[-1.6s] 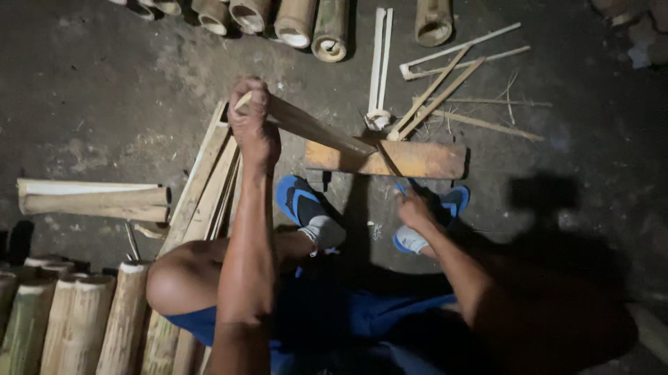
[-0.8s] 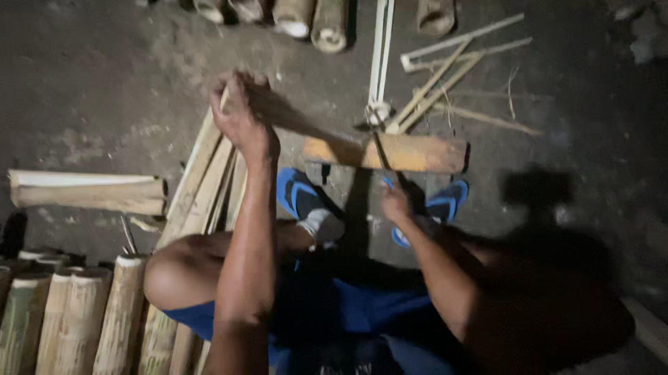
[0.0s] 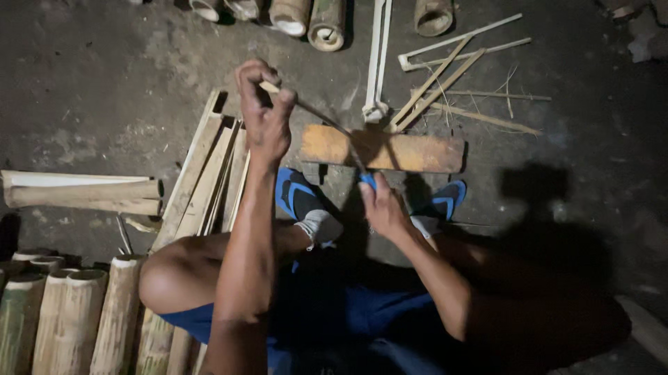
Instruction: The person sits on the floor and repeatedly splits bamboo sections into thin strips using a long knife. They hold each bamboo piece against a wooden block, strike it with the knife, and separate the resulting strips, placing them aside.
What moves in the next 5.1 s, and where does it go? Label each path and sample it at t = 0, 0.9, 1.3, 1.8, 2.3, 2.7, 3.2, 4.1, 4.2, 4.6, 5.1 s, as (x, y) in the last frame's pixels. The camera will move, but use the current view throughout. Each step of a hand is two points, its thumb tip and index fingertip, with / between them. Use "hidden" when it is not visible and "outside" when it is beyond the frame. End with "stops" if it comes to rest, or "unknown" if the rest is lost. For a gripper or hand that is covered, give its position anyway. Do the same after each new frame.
long knife with blue handle: (358, 161) (378, 153) (384, 151) (384, 153) (386, 158) (377, 161) (368, 155) (377, 158) (357, 135) (372, 150) (366, 147)
flat tan bamboo slat: (311, 110) (314, 110) (313, 100) (290, 94) (299, 68) (317, 107) (301, 119) (315, 116) (315, 109) (316, 105) (304, 104)
left hand: (294, 92)/(273, 83) (282, 66)/(265, 74) (287, 66)/(249, 55) (311, 113)/(301, 108) (329, 110)/(320, 96) (297, 79)/(298, 74) (251, 82)/(265, 81) (277, 78)/(285, 66) (302, 85)/(278, 54) (310, 86)/(276, 59) (303, 80)/(252, 73)
right hand: (374, 190)/(378, 186) (375, 169)/(382, 166) (384, 171)/(391, 170) (392, 187)/(397, 187) (392, 188)/(398, 189) (385, 183)/(388, 185) (371, 180)/(375, 182) (384, 180)/(386, 182) (377, 177)/(377, 180) (376, 177)/(379, 182) (370, 172)/(373, 168)

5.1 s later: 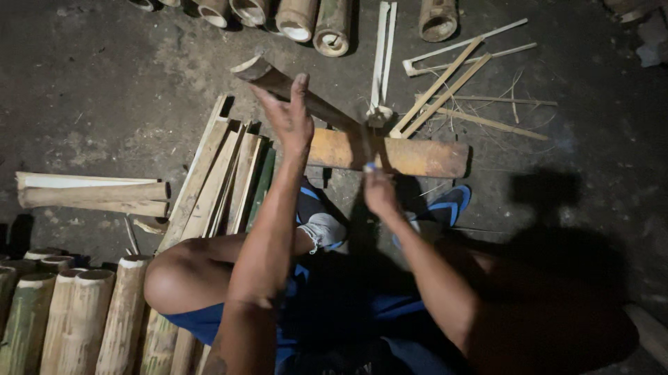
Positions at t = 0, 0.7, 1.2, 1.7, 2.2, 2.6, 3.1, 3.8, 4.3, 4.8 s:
long knife with blue handle: (366, 146) (369, 141) (283, 151) (240, 197) (229, 204) (239, 201) (255, 195) (331, 103) (438, 97) (441, 101)
flat tan bamboo slat: (305, 102) (285, 59) (197, 106) (149, 184) (94, 225) stops
green-skinned bamboo slat: (197, 161) (197, 161) (197, 161) (197, 161) (197, 161) (197, 161) (141, 197) (182, 79) (408, 133) (422, 144)
left hand: (304, 78)/(251, 71) (308, 96)/(296, 89) (234, 148)/(211, 151) (194, 200)/(175, 217) (208, 207)/(196, 205) (200, 205)/(194, 202) (195, 205)/(179, 209) (266, 105)/(240, 81) (401, 143)/(405, 108) (408, 159)/(401, 109)
right hand: (370, 171)/(373, 167) (380, 176)/(380, 187) (311, 181)/(318, 192) (275, 215)/(288, 219) (270, 225)/(282, 224) (280, 227)/(291, 226) (292, 228)/(300, 228) (350, 177)/(350, 168) (445, 193)/(455, 148) (449, 198)/(448, 167)

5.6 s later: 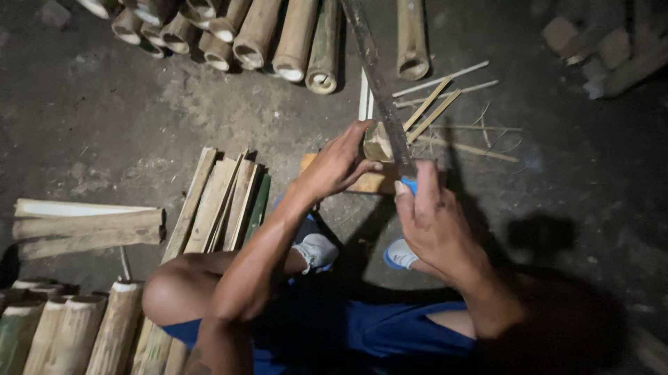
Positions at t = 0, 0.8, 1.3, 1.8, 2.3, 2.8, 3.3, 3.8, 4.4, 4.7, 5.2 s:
long knife with blue handle: (383, 102) (385, 80) (377, 91) (369, 145) (361, 157) (355, 164) (361, 178) (363, 185) (346, 174) (362, 164) (359, 181)
green-skinned bamboo slat: (377, 144) (395, 139) (400, 126) (403, 143) (388, 127) (397, 102) (395, 103) (320, 87) (276, 105) (317, 92) (306, 85)
bamboo strip with round node disc: hidden hidden hidden hidden hidden hidden hidden (346, 83) (386, 78) (361, 77) (362, 94)
left hand: (378, 166)/(369, 124) (371, 154)/(349, 105) (366, 3)/(325, 16) (354, 64)/(329, 67) (334, 119)/(318, 106) (344, 124)/(325, 126) (343, 119)/(343, 111) (283, 67)/(295, 66) (212, 57)/(228, 51) (322, 47)/(294, 23) (316, 61)/(287, 34)
right hand: (402, 185)/(409, 166) (424, 166)/(435, 144) (433, 148)/(442, 131) (411, 173)/(417, 153) (385, 179)/(387, 160) (388, 191)/(388, 171) (379, 206)/(380, 189) (362, 213)/(374, 199) (342, 217)/(349, 217) (373, 188)/(381, 170) (365, 212)/(374, 200)

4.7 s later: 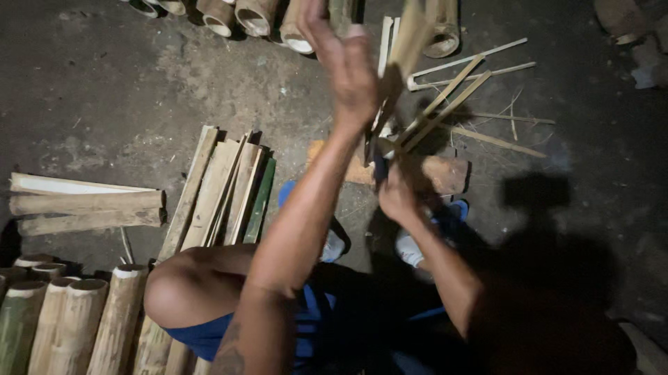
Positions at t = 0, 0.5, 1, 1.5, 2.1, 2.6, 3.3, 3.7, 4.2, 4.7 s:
long knife with blue handle: (376, 151) (369, 166) (377, 162) (379, 176) (362, 153) (376, 160) (334, 141) (379, 169) (348, 140) (361, 142)
green-skinned bamboo slat: (350, 89) (342, 86) (352, 72) (287, 120) (327, 135) (328, 130) (323, 127) (322, 128) (334, 119) (335, 118)
bamboo strip with round node disc: (402, 73) (394, 86) (446, 66) (514, 66) stops
left hand: (350, 27)/outside (343, 45)/(311, 10) (359, 45)/(332, 13) (218, 73)/(200, 61) (303, 103)/(294, 96) (283, 87)/(279, 78) (274, 84)/(269, 73) (274, 90)/(265, 63) (310, 71)/(292, 77) (316, 74)/(306, 69)
right hand: (385, 177)/(395, 158) (373, 199)/(383, 186) (379, 194)/(389, 179) (385, 206)/(397, 190) (379, 198)/(381, 203) (387, 189)/(391, 189) (364, 196)/(366, 191) (389, 191)/(389, 192) (364, 183)/(365, 185) (387, 198)/(388, 194)

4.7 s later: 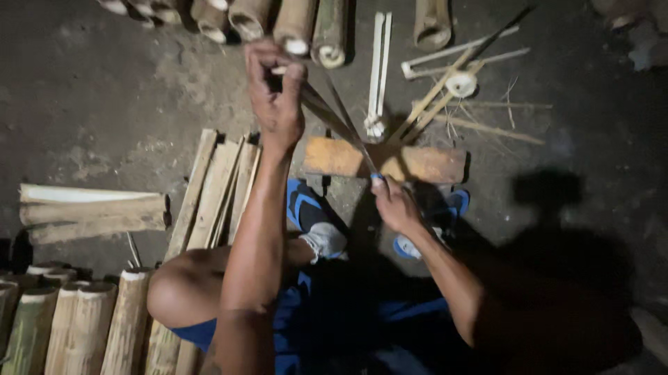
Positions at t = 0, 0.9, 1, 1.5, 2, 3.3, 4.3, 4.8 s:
long knife with blue handle: (355, 135) (377, 154) (375, 157) (379, 155) (356, 158) (365, 163) (363, 142) (378, 153)
green-skinned bamboo slat: (318, 107) (319, 115) (334, 159) (325, 88) (314, 121) (303, 117) (311, 99) (285, 89)
left hand: (296, 65)/(288, 62) (266, 96)/(267, 67) (297, 124)/(300, 120) (336, 101)/(338, 80) (285, 82)/(291, 75) (258, 69)/(271, 79) (309, 68)/(261, 64) (316, 106)/(299, 100)
right hand: (382, 189)/(385, 185) (385, 183)/(387, 190) (385, 183)/(386, 191) (392, 189)/(390, 203) (371, 191)/(368, 190) (372, 185)/(374, 188) (381, 185)/(381, 188) (390, 183)/(392, 196)

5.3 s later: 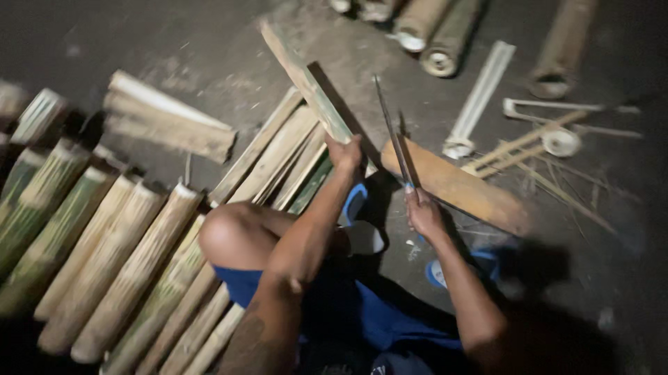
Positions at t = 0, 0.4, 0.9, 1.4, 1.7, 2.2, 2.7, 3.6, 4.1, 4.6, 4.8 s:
long knife with blue handle: (396, 146) (343, 161) (320, 166) (362, 146) (452, 119) (609, 174) (626, 179) (590, 151) (608, 151) (661, 149) (562, 121)
green-skinned bamboo slat: (311, 92) (258, 123) (186, 113) stops
curved tan bamboo piece: (277, 158) (277, 158) (277, 158) (303, 120) (397, 78) (529, 171) (538, 194) (536, 199) (547, 182) (586, 174) (548, 153)
left hand: (358, 136)/(334, 131) (302, 154)/(278, 163) (278, 154)/(272, 152) (307, 136)/(285, 121) (395, 121)/(377, 88) (529, 205)/(545, 146) (539, 228)/(559, 176) (535, 216)/(552, 177) (536, 214)/(549, 165) unknown
right hand: (410, 192)/(408, 207) (365, 197)/(370, 210) (344, 202)/(351, 212) (380, 198)/(380, 204) (440, 195)/(442, 187) (572, 260)/(600, 226) (580, 272)/(596, 242) (578, 266)/(602, 253) (616, 261)/(644, 241) (612, 236)/(623, 230) (560, 216)/(584, 199)

